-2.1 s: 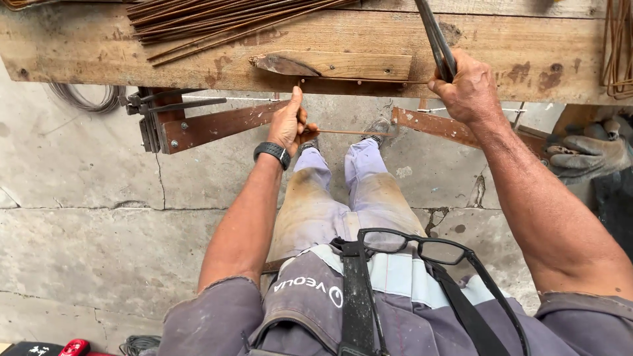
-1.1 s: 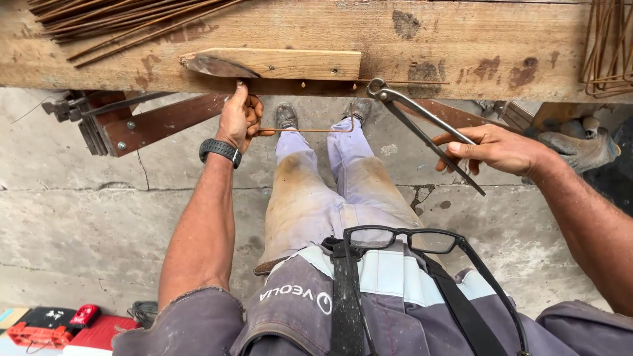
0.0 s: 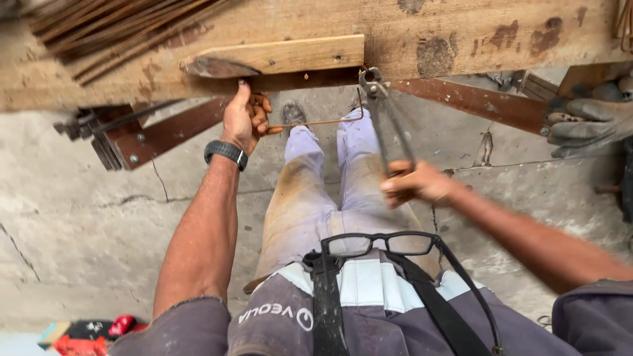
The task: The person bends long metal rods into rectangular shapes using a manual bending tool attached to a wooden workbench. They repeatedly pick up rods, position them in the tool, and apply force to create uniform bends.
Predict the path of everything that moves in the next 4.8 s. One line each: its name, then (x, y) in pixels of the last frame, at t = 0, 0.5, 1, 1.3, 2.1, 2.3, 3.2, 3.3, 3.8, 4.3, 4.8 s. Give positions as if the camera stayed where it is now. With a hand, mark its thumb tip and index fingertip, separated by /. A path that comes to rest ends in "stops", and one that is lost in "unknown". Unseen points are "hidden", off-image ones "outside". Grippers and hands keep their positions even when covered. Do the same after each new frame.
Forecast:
long steel pincers: (388, 129) (339, 130) (337, 127) (373, 133) (388, 86) (405, 74) (371, 24) (364, 24) (357, 29) (449, 66) (426, 103)
thin rusty metal rod: (316, 123) (314, 118) (315, 119) (313, 118) (311, 124) (309, 123) (337, 125) (337, 125) stops
left hand: (241, 81)/(271, 108) (240, 76)/(269, 103) (240, 75)/(268, 103) (240, 76)/(268, 102) (244, 78)/(262, 101) (243, 80)/(255, 98) (309, 87)/(321, 100) (308, 84)/(319, 101) (305, 85)/(315, 104) (306, 80)/(319, 95) (303, 84)/(316, 98)
right hand: (382, 188)/(395, 184) (302, 170)/(305, 169) (303, 166)/(303, 161) (368, 178)/(364, 164) (366, 126)/(374, 120) (366, 119)/(379, 111) (384, 72)/(388, 58) (380, 71)/(386, 55) (376, 66)/(388, 56) (454, 111)/(458, 130) (455, 119)/(434, 119)

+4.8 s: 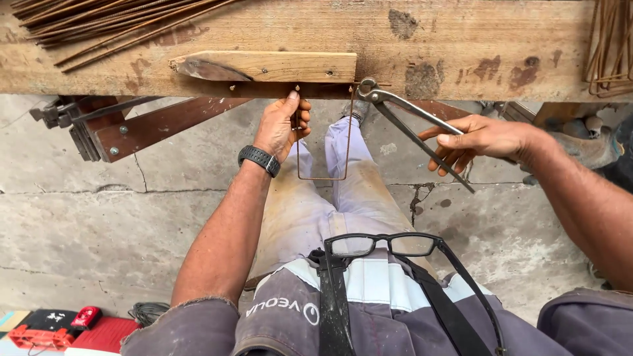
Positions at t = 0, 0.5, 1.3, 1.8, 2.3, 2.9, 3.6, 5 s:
long steel pincers: (413, 123) (413, 116) (317, 129) (388, 164) (394, 165) (494, 235) (454, 242) (408, 216)
thin rusty metal rod: (323, 132) (323, 130) (327, 126) (331, 123) (333, 130) (617, 14) outside hidden
left hand: (296, 92)/(308, 106) (294, 93)/(306, 108) (300, 87)/(315, 105) (313, 174)/(315, 167) (308, 178)/(311, 174) (560, 134)/(556, 119) (604, 43)/(583, 48) outside
right hand: (440, 141)/(419, 138) (431, 138)/(442, 157) (274, 153)/(280, 151) (377, 191)/(372, 193) (390, 185)/(392, 186) (472, 250)/(466, 257) (439, 258)/(434, 263) (395, 238)/(397, 234)

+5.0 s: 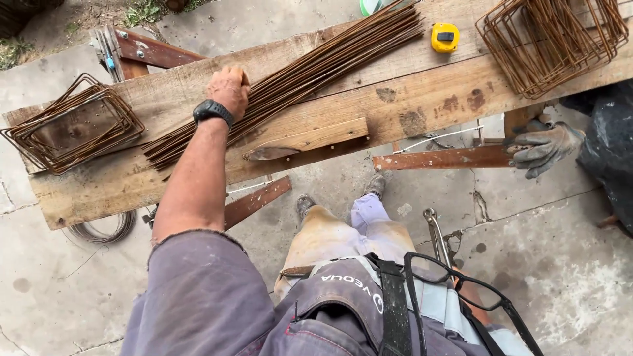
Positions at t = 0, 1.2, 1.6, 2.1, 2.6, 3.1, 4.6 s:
long steel pincers: (439, 247) (418, 228) (420, 182) (414, 152) (412, 153) (355, 190) (396, 107)
thin rusty metal rod: hidden (248, 171) (248, 173) (244, 180) (243, 179) (248, 170) (370, 147)
left hand: (247, 90)/(242, 87) (224, 177)/(209, 178) (221, 179)/(209, 179) (219, 184)/(209, 184) (218, 183)/(208, 183) (221, 178)/(206, 180) (371, 159)/(376, 163)
right hand: (437, 271)/(438, 269) (420, 250)/(417, 256) (434, 195)/(420, 193) (436, 154)/(420, 164) (429, 169)/(448, 174) (336, 218)/(338, 219) (370, 132)/(369, 140)

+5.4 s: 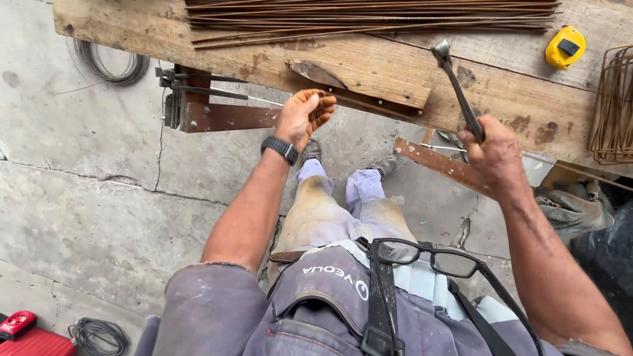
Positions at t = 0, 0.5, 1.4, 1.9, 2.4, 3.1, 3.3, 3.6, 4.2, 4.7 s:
long steel pincers: (460, 94) (462, 83) (470, 158) (466, 146) (454, 152) (381, 158) (379, 156) (378, 153) (416, 179) (428, 180)
thin rusty metal rod: (425, 122) (433, 113) (448, 121) (431, 121) (424, 123) (409, 132) (408, 133) (407, 133) (408, 134) (422, 138)
left hand: (317, 97)/(322, 93) (328, 90)/(329, 102) (325, 92)/(322, 105) (321, 94)/(320, 109) (320, 95)/(316, 108) (326, 90)/(322, 105) (326, 90)/(322, 105) (327, 89)/(323, 103) (327, 89)/(323, 104) (326, 84)/(328, 100)
right hand: (465, 133)/(470, 141) (463, 119)/(469, 121) (488, 174)/(468, 173) (484, 157)/(476, 173) (461, 185)/(466, 188) (351, 168)/(352, 170) (347, 163)/(349, 165) (345, 158)/(347, 161) (395, 193)/(396, 191) (402, 194)/(399, 196)

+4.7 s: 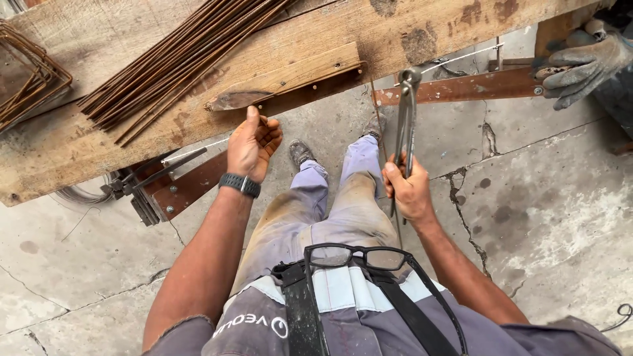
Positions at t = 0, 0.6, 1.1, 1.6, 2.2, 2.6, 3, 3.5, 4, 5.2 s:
long steel pincers: (405, 133) (392, 40) (390, 30) (399, 27) (398, 32) (441, 68) (424, 84) (427, 82) (407, 118) (346, 134)
thin rusty metal rod: (374, 99) (361, 76) (372, 68) (370, 70) (369, 69) (365, 71) (360, 75) (360, 75) (360, 77) (364, 103)
left hand: (250, 107)/(263, 120) (311, 123)/(326, 124) (321, 117)/(333, 128) (314, 111)/(327, 129) (311, 94)/(327, 111) (309, 94)/(327, 107) (310, 95)/(328, 108) (310, 94)/(330, 107) (310, 93)/(330, 106) (313, 92)/(335, 108)
right hand: (388, 162)/(387, 166) (416, 67)/(420, 69) (413, 53)/(413, 54) (401, 57)/(418, 49) (404, 54)/(418, 51) (466, 83)/(452, 86) (449, 83)/(430, 97) (469, 79)/(468, 110) (430, 172)/(430, 165) (317, 184)/(320, 183)

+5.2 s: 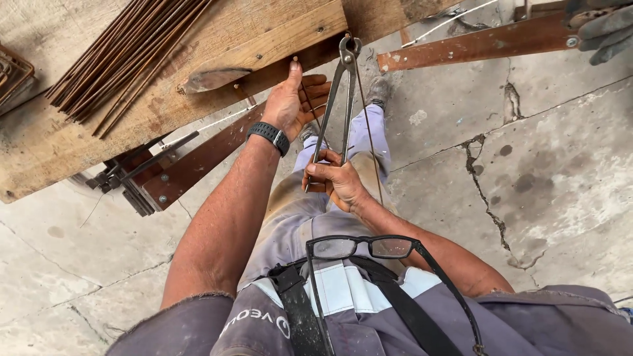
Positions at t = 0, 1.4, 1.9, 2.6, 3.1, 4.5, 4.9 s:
long steel pincers: (338, 109) (359, 117) (358, 114) (344, 112) (420, 91) outside outside
thin rusty metal rod: (356, 71) (355, 63) (362, 75) (358, 80) (362, 75) (303, 122) (313, 115)
left hand: (295, 61)/(324, 79) (292, 62)/(314, 85) (295, 63)/(314, 86) (294, 64)/(316, 88) (299, 72)/(319, 98) (234, 101)/(257, 122) (242, 93)/(270, 107)
right hand: (307, 166)/(312, 165) (369, 157)/(351, 142) (359, 152)/(338, 156) (333, 149)/(321, 164) (397, 147)/(399, 147) (383, 20)/(387, 12) (392, 21)/(408, 11)

